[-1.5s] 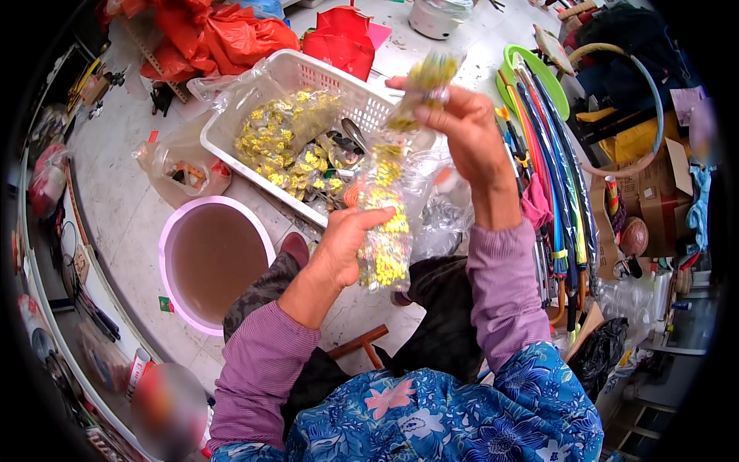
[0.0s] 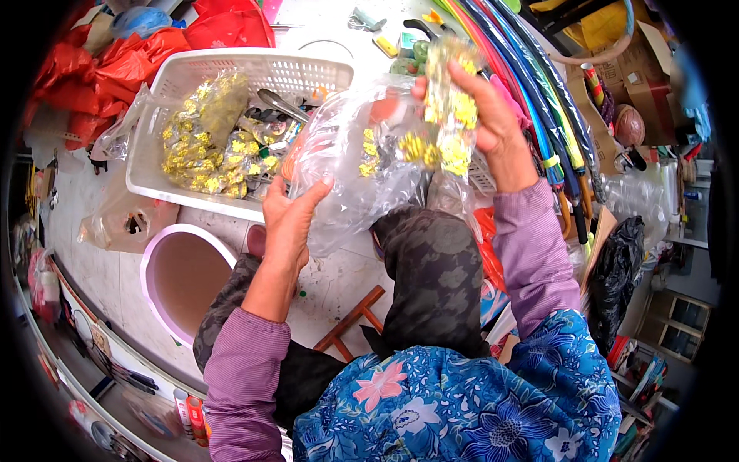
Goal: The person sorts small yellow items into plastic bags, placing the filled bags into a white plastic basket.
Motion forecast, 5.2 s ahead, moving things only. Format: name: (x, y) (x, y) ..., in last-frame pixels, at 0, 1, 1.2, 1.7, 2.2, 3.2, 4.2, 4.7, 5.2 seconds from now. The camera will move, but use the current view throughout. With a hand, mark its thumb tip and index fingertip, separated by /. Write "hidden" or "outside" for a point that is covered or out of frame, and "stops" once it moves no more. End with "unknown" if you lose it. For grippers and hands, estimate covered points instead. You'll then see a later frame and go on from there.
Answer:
large clear plastic bag: (358, 162) (342, 150) (338, 140) (272, 259) stops
strip of yellow bead packets: (450, 115) (358, 148) hidden hidden hidden hidden hidden hidden hidden
strips of yellow bead packets: hidden hidden hidden hidden (256, 165) (226, 151) (204, 167) (190, 159) (207, 180)
left hand: (321, 181)/(291, 175) (294, 195)/(291, 185) (320, 207)/(300, 177) (378, 240)/(363, 212) (322, 242)/(299, 218) (282, 171)/(275, 163) (167, 140)/(219, 108) (185, 138)/(210, 108) (207, 142)/(227, 116)
right hand: (451, 65)/(423, 67) (353, 163)/(355, 145) (346, 170)/(345, 154) (333, 71)/(336, 75) (276, 161)/(271, 155) (243, 137)/(254, 141) (264, 245)/(265, 233) (244, 138)/(249, 128) (255, 155)/(265, 145)

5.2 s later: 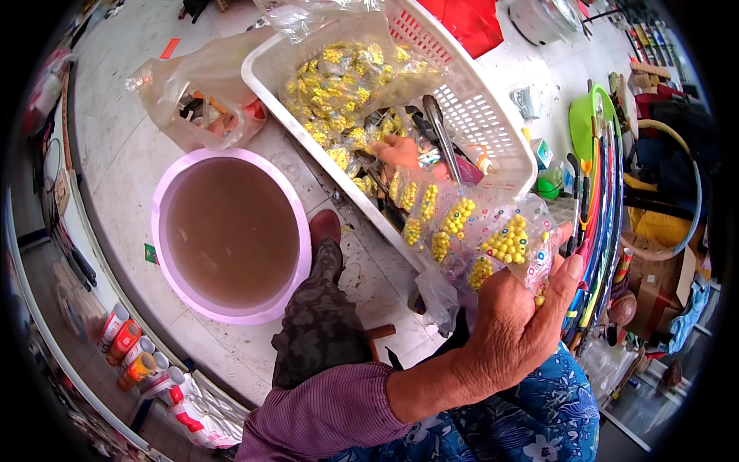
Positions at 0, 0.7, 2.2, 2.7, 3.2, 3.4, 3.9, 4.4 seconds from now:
strips of yellow bead packets: (473, 231) (465, 231) (518, 205) (529, 233) (530, 235) (514, 227) (545, 228) (547, 221)
left hand: (576, 266)/(568, 230) (535, 239)/(520, 212) (547, 195)/(550, 150) (522, 292)/(531, 265) (530, 163)/(552, 170) (511, 173)/(527, 150) (529, 182)/(535, 137) (521, 187)/(538, 173)
right hand: (372, 145)/(383, 141) (541, 103)/(541, 66) (541, 193)/(511, 205) (573, 196)/(537, 181) (531, 276)/(515, 242) (523, 269)/(502, 241) (569, 266)/(575, 219) (540, 266)/(544, 217)

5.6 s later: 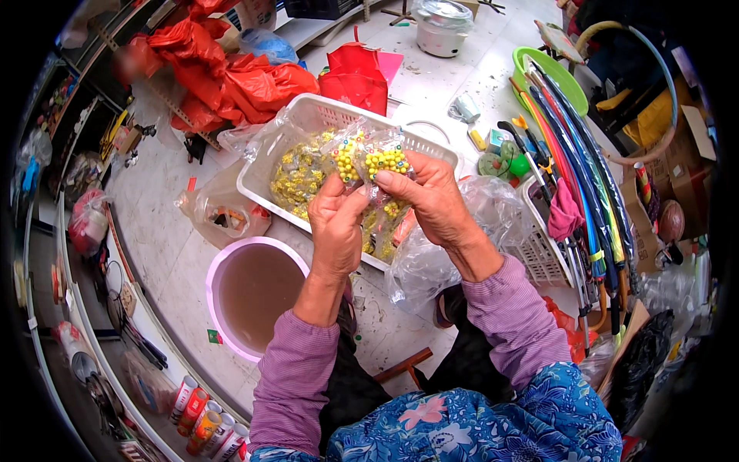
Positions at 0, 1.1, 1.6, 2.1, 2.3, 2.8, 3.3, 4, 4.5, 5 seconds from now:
strips of yellow bead packets: (372, 167) (329, 133) (297, 100) (204, 141) (219, 163) (293, 186) (358, 208) (356, 220) (353, 218) (365, 197)
left hand: (362, 189)/(365, 161) outside unknown
right hand: (382, 178)/(371, 169) (355, 203)/(343, 145) (342, 227)/(331, 194) (358, 251)/(346, 239) (387, 254)/(365, 237) (384, 222)/(359, 193) (379, 193)/(351, 190) (387, 172)/(352, 190) (389, 172)/(339, 205) (384, 189)/(392, 186)

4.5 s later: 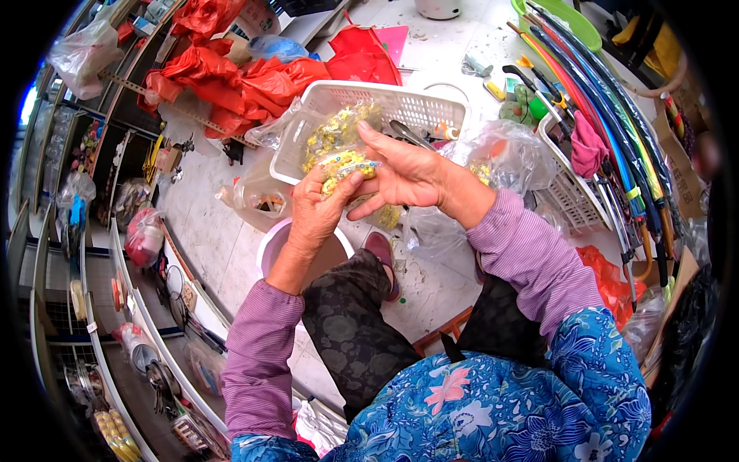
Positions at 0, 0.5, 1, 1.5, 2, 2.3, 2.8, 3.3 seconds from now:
large clear plastic bag: (485, 179) (485, 179) (485, 179) (485, 179) (465, 198) (475, 193) (465, 186) (461, 187)
strips of yellow bead packets: (346, 171) (349, 150) (371, 166) (374, 129) (492, 94) (537, 124) (492, 156) (471, 191)
left hand: (355, 175)/(354, 161) (340, 141)/(346, 138) (356, 137)/(357, 131) (363, 108)/(361, 102) (434, 194)/(401, 183) (440, 210)/(425, 205) (422, 187)/(425, 184) (421, 187)/(425, 183)
right hand: (363, 124)/(334, 163) (362, 139)/(369, 136) (378, 155)/(378, 143) (373, 157)/(366, 141) (508, 59)/(501, 38) (544, 110)/(546, 97) (496, 148)/(497, 140) (468, 168)/(462, 167)

